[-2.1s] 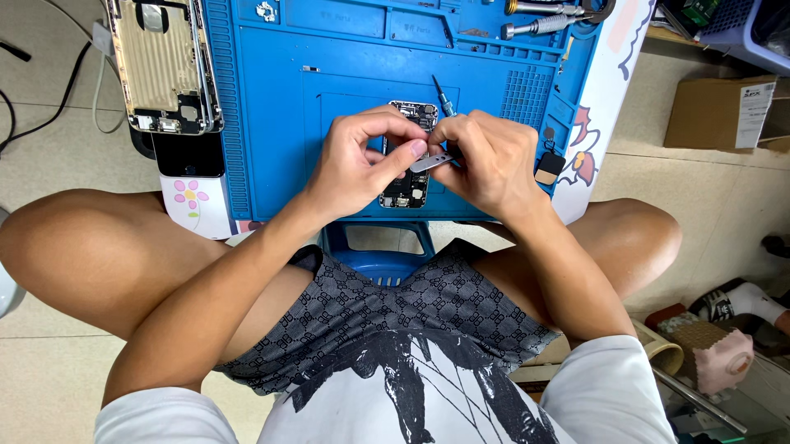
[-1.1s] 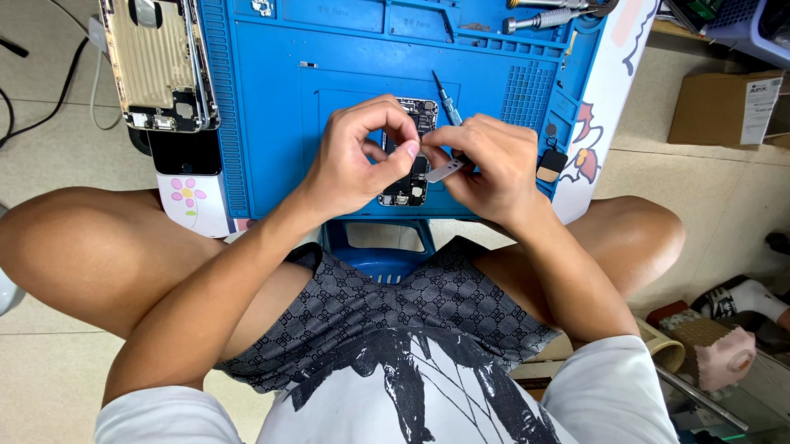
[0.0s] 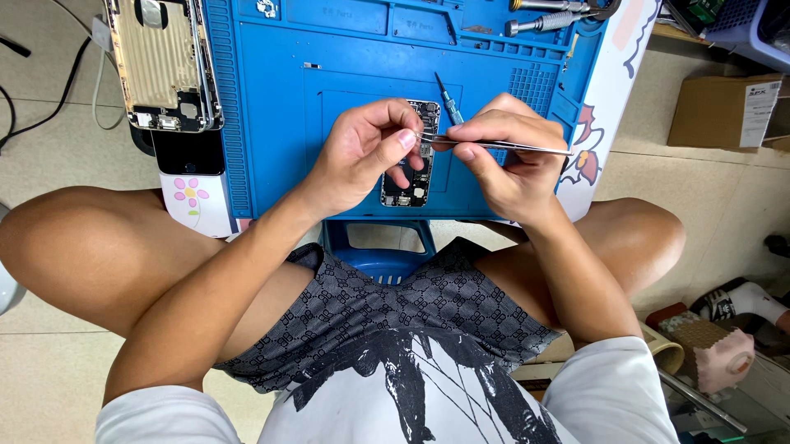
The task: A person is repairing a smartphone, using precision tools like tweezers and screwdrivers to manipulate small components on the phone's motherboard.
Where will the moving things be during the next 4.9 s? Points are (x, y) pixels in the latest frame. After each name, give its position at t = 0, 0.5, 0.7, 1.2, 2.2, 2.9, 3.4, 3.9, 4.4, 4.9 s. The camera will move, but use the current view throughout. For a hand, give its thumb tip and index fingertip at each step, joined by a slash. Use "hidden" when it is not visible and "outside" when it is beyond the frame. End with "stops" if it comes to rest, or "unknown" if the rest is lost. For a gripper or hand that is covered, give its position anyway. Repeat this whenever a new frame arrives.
curved metal tweezers: (496, 144) (498, 142) (494, 134) (350, 88) (315, 77) (316, 75) (475, 88) (501, 127) (499, 136) (499, 136)
light blue precision screwdriver: (453, 112) (453, 112) (453, 112) (453, 112) (453, 112) (453, 112) (453, 112) (453, 112) (475, 98) (492, 103)
left hand: (413, 134)/(419, 139) (415, 133)/(423, 136) (410, 122)/(421, 125) (425, 198)/(415, 186) (416, 193)/(414, 192) (417, 194)/(418, 189) (412, 176)/(407, 170) (390, 142)/(382, 107) (390, 141)/(393, 117) (396, 143)/(388, 107)
right hand: (453, 145)/(450, 133) (453, 138)/(449, 134) (458, 127)/(453, 123) (361, 80)/(355, 74) (339, 73)/(336, 66) (340, 75)/(338, 66) (492, 83)/(493, 47) (512, 103)/(505, 101) (472, 98)/(477, 100) (483, 97)/(477, 94)

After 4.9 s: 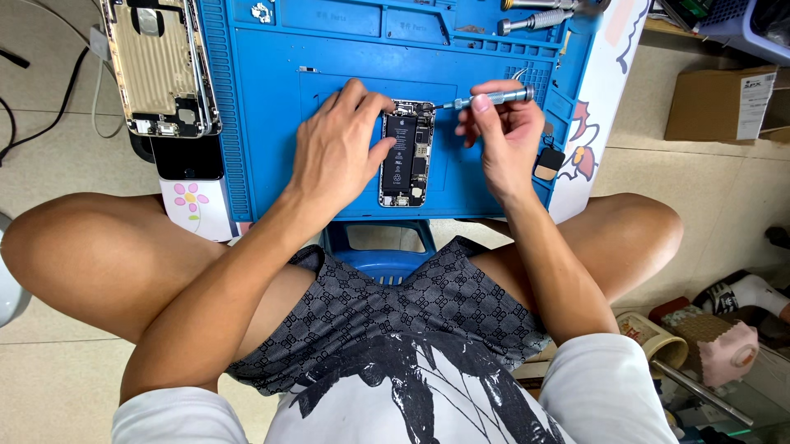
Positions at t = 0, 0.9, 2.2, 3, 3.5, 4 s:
curved metal tweezers: (494, 130) (494, 130) (497, 114) (428, 106) (431, 114) (424, 124)
light blue precision screwdriver: (488, 100) (499, 95) (567, 65) stops
left hand: (394, 142)/(385, 107) (393, 142)/(397, 113) (391, 140)/(398, 118) (393, 143)/(389, 93) stops
right hand: (479, 94)/(473, 92) (491, 96)/(499, 90) (494, 108)/(518, 106) (445, 106)/(433, 103) (446, 117)/(439, 116) (430, 119)/(423, 122)

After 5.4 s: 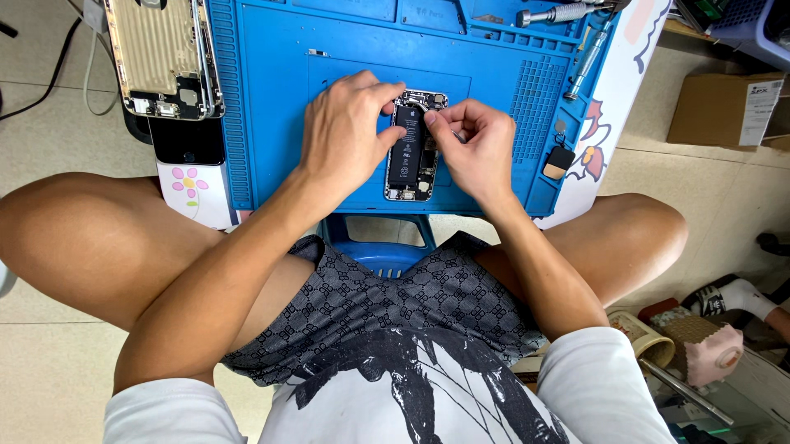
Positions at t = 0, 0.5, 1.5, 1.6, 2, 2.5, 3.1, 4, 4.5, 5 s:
opened smartphone with exposed battery: (413, 146) (413, 146) (413, 146) (413, 146) (413, 146) (413, 146) (413, 146) (415, 145) (424, 146) (433, 134)
curved metal tweezers: (438, 118) (430, 127) (439, 121) (439, 121) (440, 121) (444, 125) (450, 118) (468, 105) (479, 109) (499, 115)
right hand: (429, 112)/(434, 126) (420, 118)/(424, 133) (430, 114)/(430, 120) (430, 114)/(430, 120) (431, 114)/(430, 120) (432, 116)/(432, 120) (437, 114)/(441, 117) (449, 107)/(451, 97) (450, 112)/(453, 128) (457, 107)/(460, 108)

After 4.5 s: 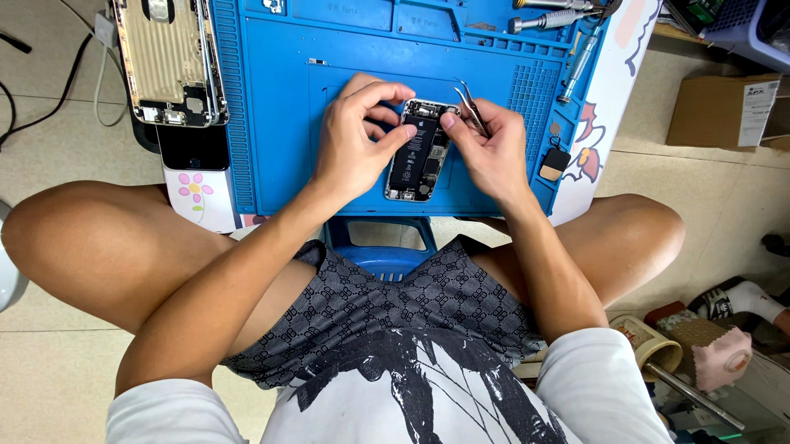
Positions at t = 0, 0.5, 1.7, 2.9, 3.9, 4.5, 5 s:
opened smartphone with exposed battery: (421, 150) (430, 139) (422, 134) stops
curved metal tweezers: (474, 115) (495, 119) (537, 107) (539, 93) stops
light blue precision screwdriver: (578, 67) (578, 67) (578, 67) (593, 57) (604, 54) (626, 52) (478, 139)
left hand: (414, 133)/(414, 102) (433, 104)/(437, 89) (421, 102)/(421, 71) (423, 100)/(423, 69) (424, 99)/(425, 70) (424, 104)/(423, 71) (425, 107)/(421, 70)
right hand: (445, 117)/(448, 133) (452, 113)/(455, 114) (537, 87)/(534, 99) (592, 65)/(581, 73) (605, 62)/(601, 55) (619, 61)/(641, 39) (461, 132)/(469, 125)

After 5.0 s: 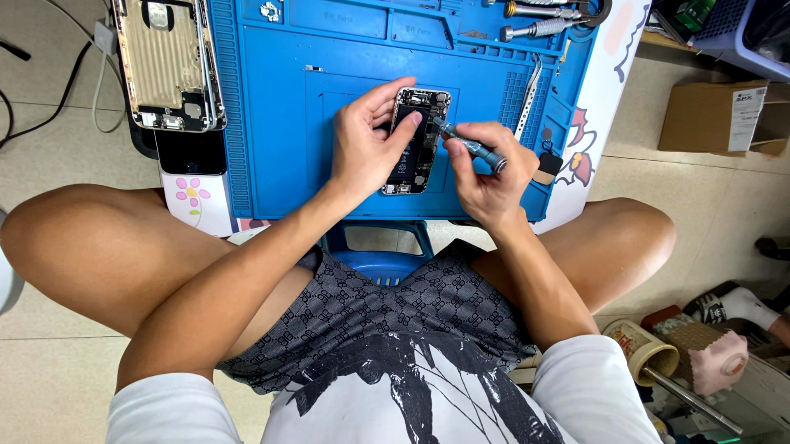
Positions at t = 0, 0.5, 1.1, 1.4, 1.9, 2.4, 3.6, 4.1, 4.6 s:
opened smartphone with exposed battery: (415, 142) (417, 148) (418, 149) (425, 153) (433, 152) (427, 151) (425, 152) (428, 154) (433, 155)
light blue precision screwdriver: (470, 146) (470, 151) (472, 153) (489, 153) (501, 152) (498, 163) (477, 156) (476, 166) (487, 168)
left hand: (420, 115)/(415, 78) (418, 130)/(418, 90) (419, 131)/(420, 94) (426, 135)/(431, 99) (435, 144)/(441, 108) (434, 133)/(437, 98) (430, 133)/(432, 100) (430, 139)/(433, 106) (433, 142)/(440, 110)
right hand: (454, 138)/(461, 132) (451, 139)/(453, 135) (451, 139)/(455, 135) (473, 132)/(477, 134) (476, 136)/(463, 138) (494, 146)/(448, 145) (472, 144)/(473, 162) (465, 161)/(476, 156) (466, 160)/(474, 163)

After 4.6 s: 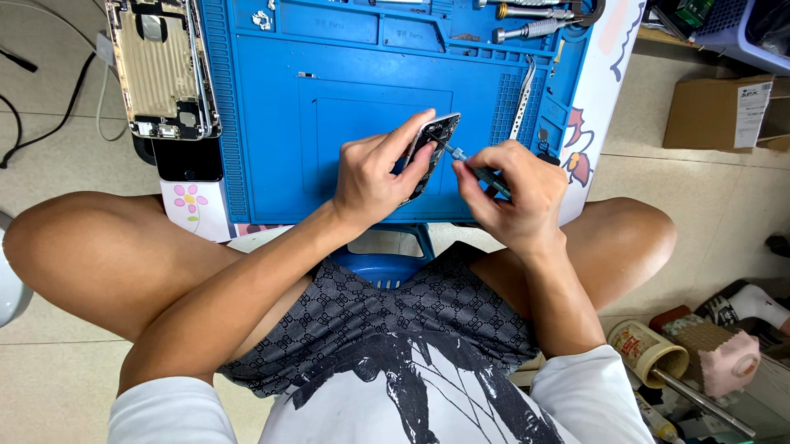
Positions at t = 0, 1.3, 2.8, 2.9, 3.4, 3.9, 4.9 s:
opened smartphone with exposed battery: (425, 157) (419, 156) (418, 151) (419, 152) (421, 152) (421, 153) (403, 155)
light blue precision screwdriver: (478, 169) (467, 165) (469, 149) (469, 150) (467, 149) (468, 150) (441, 123)
left hand: (424, 144)/(431, 112) (422, 140)/(424, 107) (418, 132)/(418, 93) (420, 132)/(421, 96) (423, 133)/(422, 96) (422, 133)/(422, 96) (397, 124)/(390, 93)
right hand: (457, 162)/(465, 165) (457, 160)/(466, 164) (456, 145)/(459, 137) (455, 144)/(457, 136) (453, 145)/(455, 137) (453, 144)/(458, 136) (442, 121)/(434, 122)

